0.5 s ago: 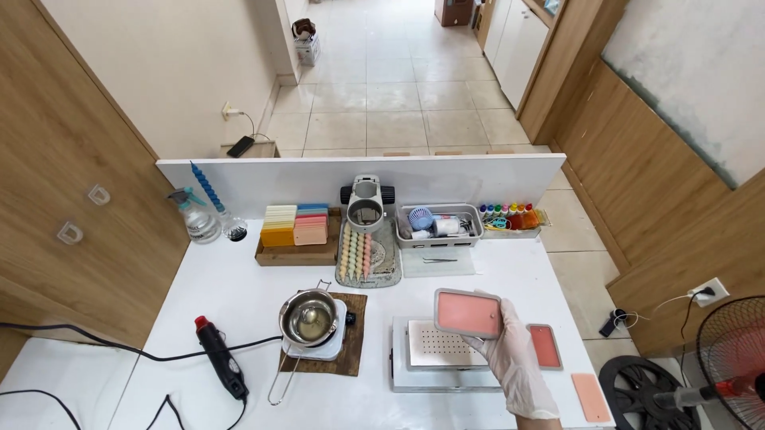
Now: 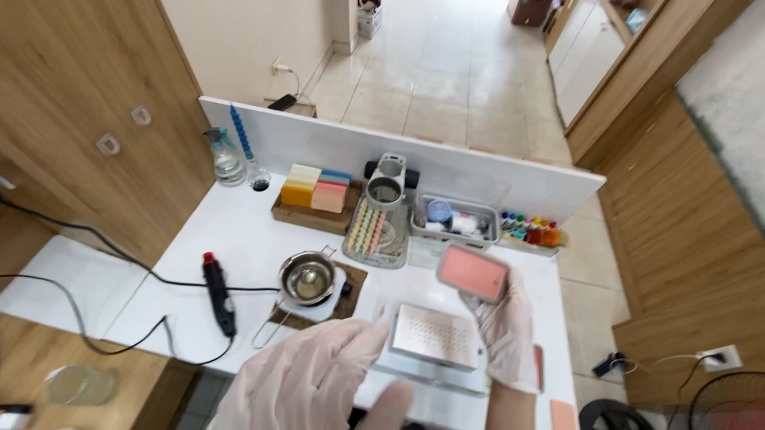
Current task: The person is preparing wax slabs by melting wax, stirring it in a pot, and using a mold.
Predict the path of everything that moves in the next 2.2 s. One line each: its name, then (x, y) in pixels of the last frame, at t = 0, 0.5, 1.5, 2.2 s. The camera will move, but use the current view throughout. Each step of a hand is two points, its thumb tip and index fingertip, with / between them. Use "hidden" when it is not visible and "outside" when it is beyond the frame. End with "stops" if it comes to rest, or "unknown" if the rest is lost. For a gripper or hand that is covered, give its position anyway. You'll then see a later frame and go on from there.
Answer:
gray mold with pink wax: (473, 274) (454, 280) (400, 282) (445, 276)
left hand: (414, 394)/(376, 335) (446, 370)/(416, 302) (312, 312)/(313, 308) (390, 279)/(408, 274)
right hand: (514, 272)/(487, 262) (513, 288)/(485, 280) (435, 268)/(412, 265) (491, 280)/(466, 269)

